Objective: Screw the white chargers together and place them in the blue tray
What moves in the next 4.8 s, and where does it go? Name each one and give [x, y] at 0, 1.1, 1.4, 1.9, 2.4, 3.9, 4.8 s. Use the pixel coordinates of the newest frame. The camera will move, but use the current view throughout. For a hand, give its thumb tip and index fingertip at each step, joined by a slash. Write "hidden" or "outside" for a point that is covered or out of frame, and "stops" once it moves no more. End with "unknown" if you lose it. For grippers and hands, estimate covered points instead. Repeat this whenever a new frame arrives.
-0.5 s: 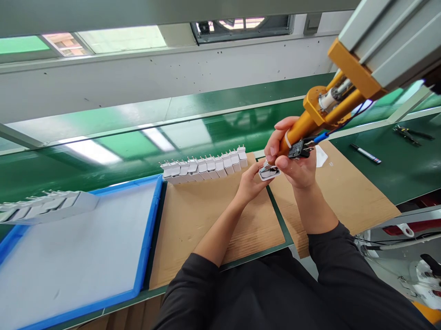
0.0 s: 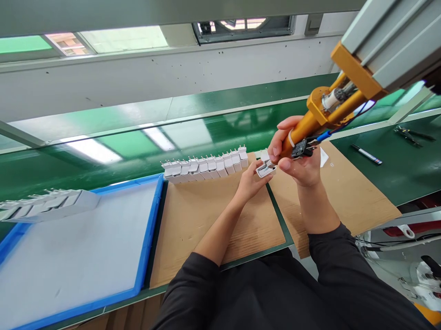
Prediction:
orange and silver suspended driver tool: [321, 108] [321, 88] stops
white plug charger: [265, 168] [265, 173] [264, 172] [262, 173] [261, 174] [263, 177] [262, 177]
left hand: [272, 176]/[267, 162] [266, 181]/[267, 169] [264, 181]/[264, 165] [264, 181]/[261, 166] [264, 181]/[262, 168] [262, 182]/[262, 177] [261, 181]/[262, 176]
right hand: [278, 166]/[277, 128] [280, 158]/[286, 150] [263, 173]/[264, 165] [262, 176]/[261, 170] [262, 178]/[259, 171] [269, 176]/[264, 173] [267, 174]/[264, 174]

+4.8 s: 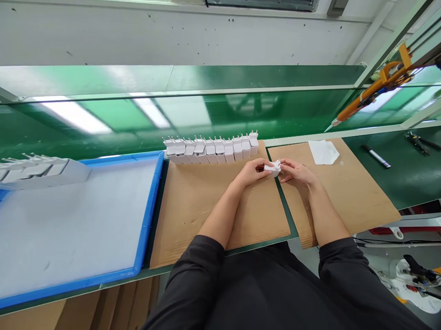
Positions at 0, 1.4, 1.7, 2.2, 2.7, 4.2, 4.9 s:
white plug charger: [273, 169] [248, 124] [278, 155] [286, 163] [285, 163] [74, 163] [87, 166]
left hand: [272, 173]/[273, 167] [234, 122]/[239, 118] [275, 161]/[278, 152] [284, 171]/[287, 151] [284, 171]/[286, 151] [85, 168]/[72, 163] [95, 171]/[73, 161]
right hand: [280, 166]/[275, 166] [278, 160]/[269, 163] [297, 160]/[291, 140] [298, 158]/[297, 149] [295, 161]/[295, 150] [276, 159]/[273, 151] [274, 163]/[270, 159]

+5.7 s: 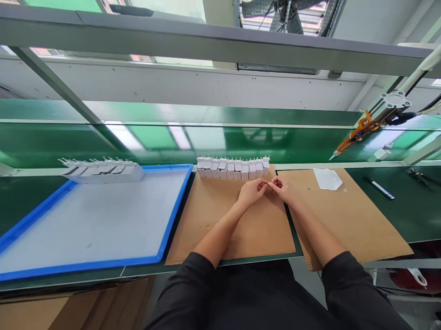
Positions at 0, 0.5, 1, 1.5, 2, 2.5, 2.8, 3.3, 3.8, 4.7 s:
white plug charger: [382, 152] [382, 152] [382, 152] [382, 152] [382, 152] [382, 152] [382, 152] [382, 152] [382, 152] [301, 153]
right hand: [268, 184]/[272, 187] [267, 184]/[264, 184] [267, 183]/[264, 184] [266, 185]/[261, 182] [272, 183]/[272, 187] [275, 186]/[278, 188] [274, 186]/[276, 188] [273, 187]/[275, 189] [272, 187]/[274, 189] [298, 158]/[308, 155]

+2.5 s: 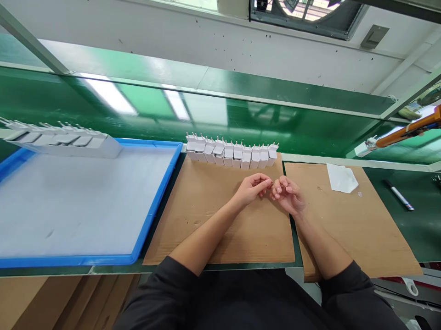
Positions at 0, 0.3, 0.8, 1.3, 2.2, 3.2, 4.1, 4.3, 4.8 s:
orange and silver suspended driver tool: [431, 122] [431, 122] [431, 122] [431, 122] [431, 122] [431, 122] [431, 122] [431, 122] outside
white plug charger: [364, 148] [364, 148] [364, 148] [364, 148] [321, 145] [280, 196] [275, 194] [278, 193] [279, 193]
left hand: [274, 181]/[270, 184] [273, 181]/[270, 185] [274, 181]/[270, 185] [273, 182]/[270, 185] [272, 188]/[271, 189] [281, 207]/[282, 189] [277, 203]/[272, 192] [277, 203]/[277, 187] [278, 199]/[280, 187]
right hand: [285, 188]/[286, 188] [283, 188]/[285, 189] [282, 188]/[283, 189] [281, 188]/[282, 189] [313, 150]/[327, 147] [281, 208]/[278, 199] [276, 184]/[276, 176] [288, 182]/[285, 177] [412, 134]/[415, 128]

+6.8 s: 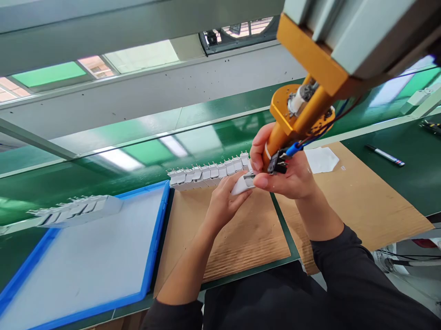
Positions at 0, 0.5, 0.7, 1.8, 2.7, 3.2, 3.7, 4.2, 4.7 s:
white plug charger: [244, 182] [244, 181] [244, 181] [262, 178] [263, 177] [263, 177] [263, 176] [260, 174] [246, 189]
left hand: [249, 191]/[246, 174] [249, 190]/[246, 172] [249, 189]/[246, 172] [268, 184]/[260, 174] [270, 182]/[261, 170] [267, 183]/[258, 170] [267, 182]/[259, 170] [266, 181]/[257, 171] [250, 197]/[245, 185]
right hand: [246, 188]/[248, 144] [249, 187]/[248, 143] [247, 189]/[249, 143] [253, 187]/[256, 147] [255, 183]/[257, 147] [254, 186]/[255, 147] [254, 184]/[256, 148] [252, 186]/[256, 146] [258, 169]/[262, 135]

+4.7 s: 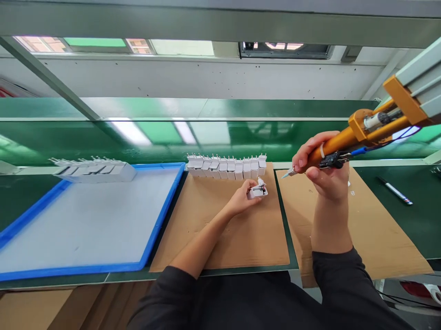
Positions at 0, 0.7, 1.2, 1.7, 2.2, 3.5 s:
orange and silver suspended driver tool: [361, 127] [356, 120] [358, 120] [363, 121] [378, 126] [364, 121]
left hand: [261, 199]/[258, 187] [261, 195]/[260, 188] [254, 194]/[249, 188] [256, 195]/[253, 181] [261, 196]/[256, 179] [266, 194]/[269, 189]
right hand: [304, 175]/[312, 147] [306, 155]/[315, 135] [311, 153]/[311, 132] [313, 150]/[321, 130] [329, 152]/[347, 135] [317, 148]/[329, 130]

